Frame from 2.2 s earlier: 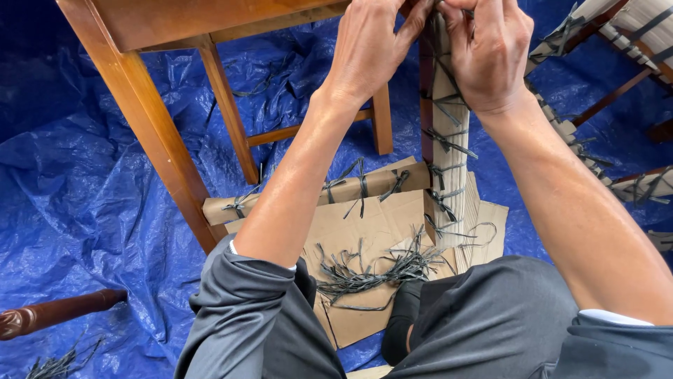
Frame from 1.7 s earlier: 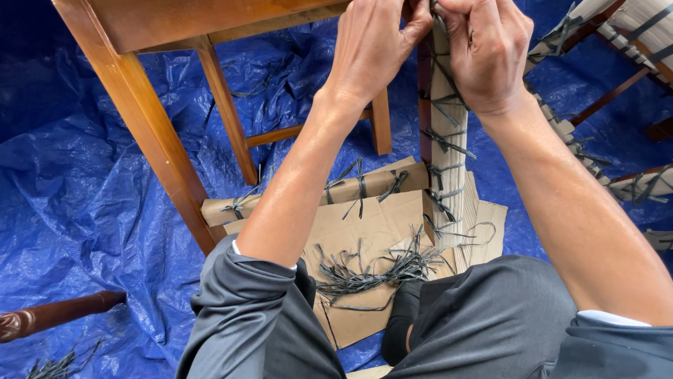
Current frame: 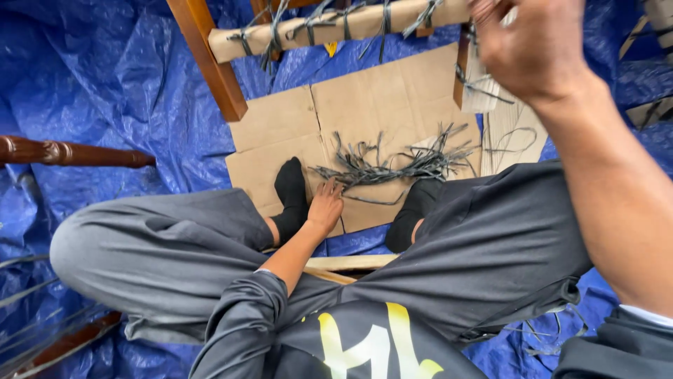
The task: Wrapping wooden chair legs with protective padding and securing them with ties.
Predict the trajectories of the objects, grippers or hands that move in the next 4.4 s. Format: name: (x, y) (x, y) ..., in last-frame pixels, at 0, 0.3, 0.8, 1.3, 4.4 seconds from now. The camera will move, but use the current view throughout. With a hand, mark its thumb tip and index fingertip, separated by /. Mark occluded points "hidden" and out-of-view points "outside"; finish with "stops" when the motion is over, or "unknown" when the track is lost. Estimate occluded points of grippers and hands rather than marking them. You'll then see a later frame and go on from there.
long grey plastic tie: (473, 29) (418, 15) outside (357, 70) (631, 27)
short dark plastic tie: (373, 201) (373, 201) (373, 191) (327, 82) hidden
left hand: (335, 207)/(335, 203) (332, 201)/(334, 197) (359, 188)/(357, 186) (329, 80)/(325, 76) (386, 162)/(391, 147)
right hand: (471, 2)/(466, 10) (427, 15)/(436, 15) outside (371, 81)/(374, 95) outside/(654, 47)

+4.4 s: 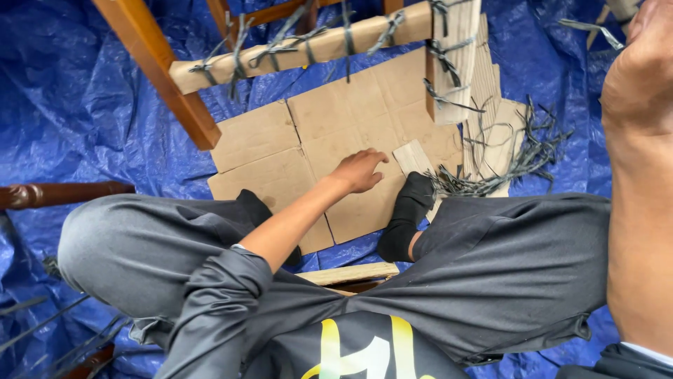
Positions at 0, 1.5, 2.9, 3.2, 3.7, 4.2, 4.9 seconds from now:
pale cardboard padding strip: (505, 145) (501, 192) (574, 264) (651, 229) (426, 111) (76, 28) (141, 19)
long grey plastic tie: (605, 35) (503, 248) (625, 283) outside (468, 172) (200, 73) (187, 138)
left hand: (380, 176)/(384, 161) (63, 143)/(66, 136) (125, 123)/(124, 119) (165, 138)/(167, 121) (318, 184)/(337, 117) (86, 59)/(103, 50) (132, 45)/(122, 30)
right hand: (667, 11)/(629, 52) (492, 240)/(502, 243) (609, 287)/(606, 274) outside (459, 234)/(467, 208) (226, 113)/(223, 114) (212, 138)/(225, 138)

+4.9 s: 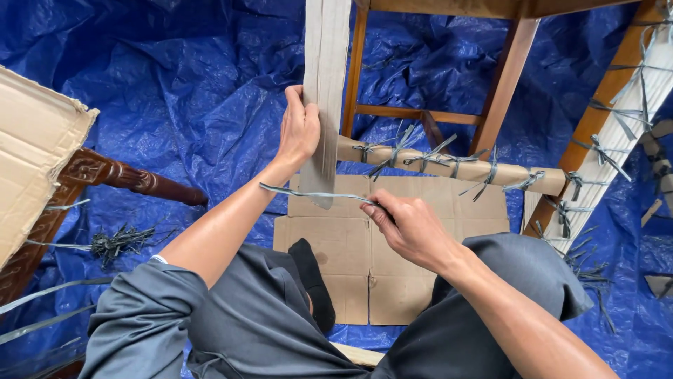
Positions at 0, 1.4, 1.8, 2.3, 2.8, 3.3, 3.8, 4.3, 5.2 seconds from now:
pale cardboard padding strip: (325, 89) (322, 123) (322, 122) (323, 121) (323, 118) (323, 97) (322, 77) (318, 66) (322, 74)
long grey plastic tie: (342, 196) (385, 152) (384, 150) (388, 147) (395, 142) (433, 103) (372, 96) hidden hidden
left hand: (309, 103)/(305, 88) (328, 108)/(323, 94) (325, 94)/(321, 84) (324, 96)/(321, 84) (324, 99)/(322, 90) (330, 89)/(318, 86) (328, 104)/(312, 92) (327, 107)/(312, 83) (309, 102)/(312, 98)
right hand: (366, 207)/(369, 209) (402, 174)/(398, 182) (403, 173)/(398, 180) (407, 172)/(403, 179) (412, 167)/(406, 175) (438, 111)/(431, 109) (367, 94)/(370, 93) (329, 105)/(329, 109) (312, 106)/(330, 108)

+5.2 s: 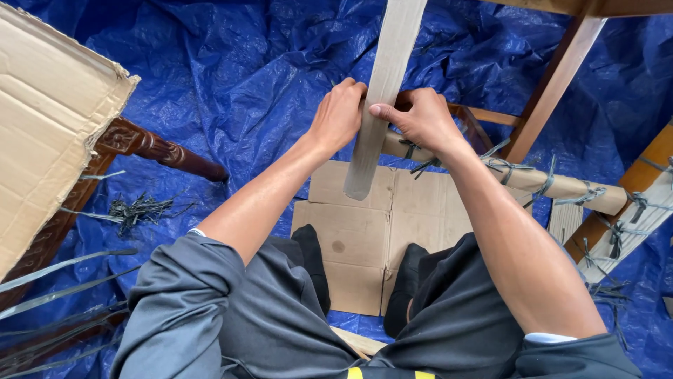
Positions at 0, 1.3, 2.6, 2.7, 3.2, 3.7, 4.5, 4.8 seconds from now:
pale cardboard padding strip: (387, 74) (375, 75) (367, 83) (367, 80) (365, 69) stops
long grey plastic tie: hidden hidden (378, 121) (362, 101) (359, 83) (358, 101) (362, 93) (364, 95)
left hand: (362, 99)/(364, 95) (374, 113)/(354, 103) (371, 103)/(346, 100) (367, 104)/(351, 98) (361, 106)/(354, 103) (353, 51)/(351, 65) (363, 98)/(357, 97) (366, 78)/(365, 110)
right hand: (371, 108)/(385, 109) (378, 94)/(402, 112) (382, 115)/(369, 110) (373, 108)/(369, 104) (363, 88)/(363, 87) (359, 96)/(360, 99) (365, 100)/(363, 91) (365, 95)/(369, 90)

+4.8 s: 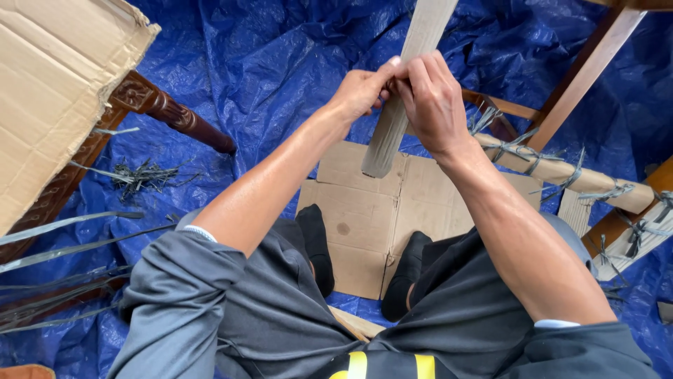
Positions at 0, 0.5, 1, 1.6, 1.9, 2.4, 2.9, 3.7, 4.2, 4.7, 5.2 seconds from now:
pale cardboard padding strip: (423, 40) (423, 40) (423, 40) (408, 66) (410, 64) (407, 47) stops
long grey plastic tie: (393, 82) (401, 82) (400, 87) (395, 78) (396, 80) (394, 79) (416, 68) (396, 62) (400, 68) stops
left hand: (396, 64)/(390, 97) (378, 64)/(381, 76) (360, 38)/(373, 58) (370, 116)/(367, 136) (371, 120)/(363, 136) (360, 45)/(376, 60) (409, 76)/(409, 66) (393, 63)/(388, 64) (397, 76)/(399, 60) (392, 84)/(395, 72) (395, 79)/(395, 75)
right hand: (397, 82)/(403, 77) (420, 90)/(432, 91) (429, 99)/(442, 100) (433, 88)/(443, 89) (434, 82)/(446, 83) (434, 93)/(445, 97) (427, 62)/(439, 65) (398, 67)/(401, 68) (399, 75)/(393, 69) (403, 62)/(408, 62) (401, 66)/(407, 66)

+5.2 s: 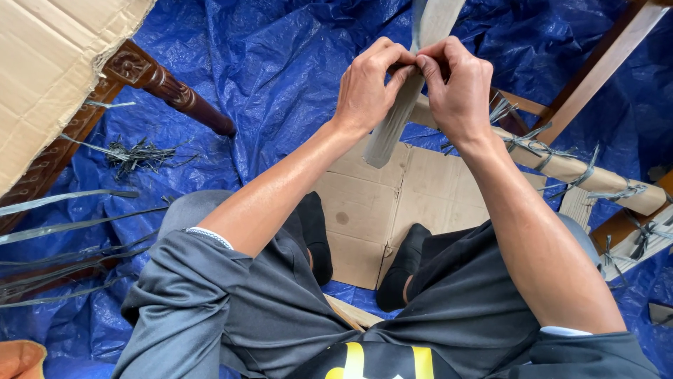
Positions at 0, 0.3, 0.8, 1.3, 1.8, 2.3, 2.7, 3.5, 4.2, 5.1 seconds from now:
left hand: (413, 67)/(413, 62) (410, 70)/(409, 64) (412, 69)/(409, 65) (411, 71)/(403, 69) (400, 62)/(384, 29) (405, 82)/(402, 71) (405, 76)/(401, 68) (408, 78)/(401, 73) (410, 82)/(405, 74) (396, 78)/(393, 73)
right hand: (421, 53)/(427, 54) (417, 73)/(421, 64) (419, 73)/(424, 64) (419, 71)/(418, 64) (422, 69)/(423, 71) (418, 73)/(420, 74) (415, 69)/(420, 69) (415, 56)/(422, 65) (414, 57)/(414, 56) (459, 41)/(462, 50)

